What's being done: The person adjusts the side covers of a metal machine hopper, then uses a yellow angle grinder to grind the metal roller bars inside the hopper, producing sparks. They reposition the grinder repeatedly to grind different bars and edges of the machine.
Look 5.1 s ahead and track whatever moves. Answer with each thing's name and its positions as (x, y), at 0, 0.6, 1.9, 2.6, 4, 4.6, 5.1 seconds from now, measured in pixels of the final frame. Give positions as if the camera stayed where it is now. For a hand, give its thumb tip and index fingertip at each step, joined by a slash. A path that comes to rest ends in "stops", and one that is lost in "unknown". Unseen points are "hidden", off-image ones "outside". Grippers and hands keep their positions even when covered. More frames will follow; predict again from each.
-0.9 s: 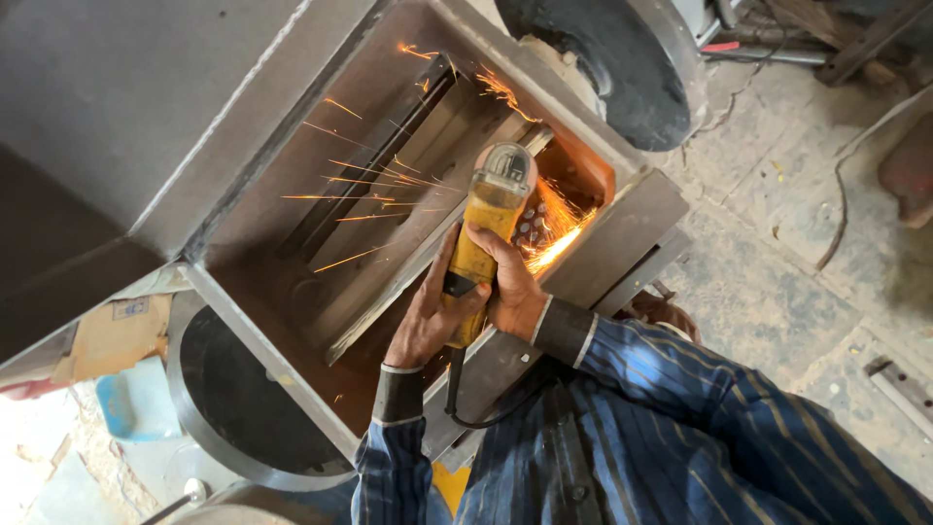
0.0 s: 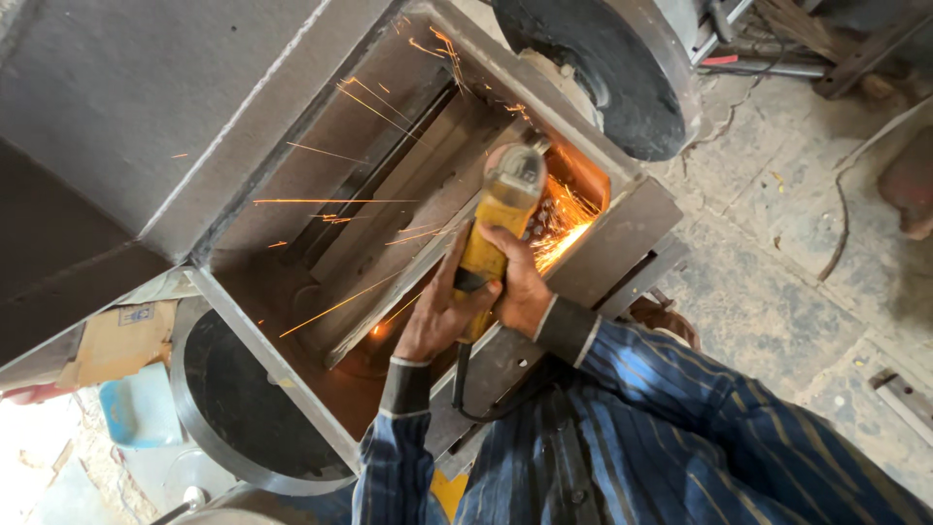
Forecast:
yellow angle grinder: (494, 230) (486, 227) (475, 233) (489, 236) (464, 250) (455, 259) (469, 256)
left hand: (496, 288)/(460, 220) (493, 285)/(458, 219) (484, 291)/(449, 227) (488, 295)/(456, 228) (469, 310)/(436, 244) (460, 321)/(429, 255) (466, 320)/(437, 253)
right hand: (482, 220)/(465, 226) (479, 218)/(462, 223) (466, 221)/(453, 224) (476, 224)/(458, 229) (454, 244)/(440, 245) (443, 253)/(430, 254) (455, 250)/(438, 251)

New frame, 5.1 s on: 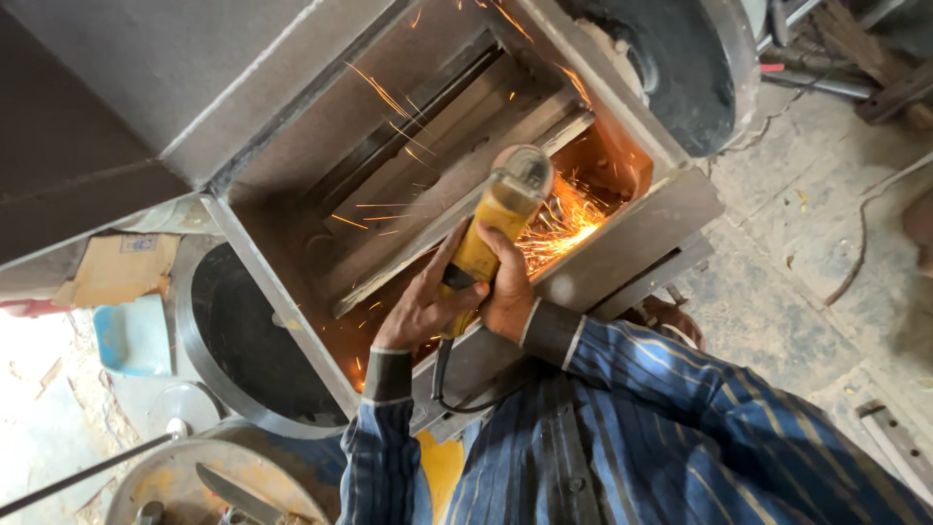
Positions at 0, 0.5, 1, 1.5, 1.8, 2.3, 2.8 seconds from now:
yellow angle grinder: (494, 229) (488, 234) (466, 237) (456, 244) (470, 238) (467, 233) (467, 227)
left hand: (482, 293)/(461, 221) (474, 298)/(452, 225) (462, 304)/(440, 230) (467, 318)/(428, 237) (471, 311)/(440, 231) (475, 306)/(441, 227) (477, 297)/(445, 219)
right hand: (480, 221)/(462, 220) (471, 226)/(454, 228) (457, 230)/(437, 231) (444, 238)/(430, 241) (458, 233)/(442, 237) (459, 228)/(445, 232) (460, 221)/(446, 224)

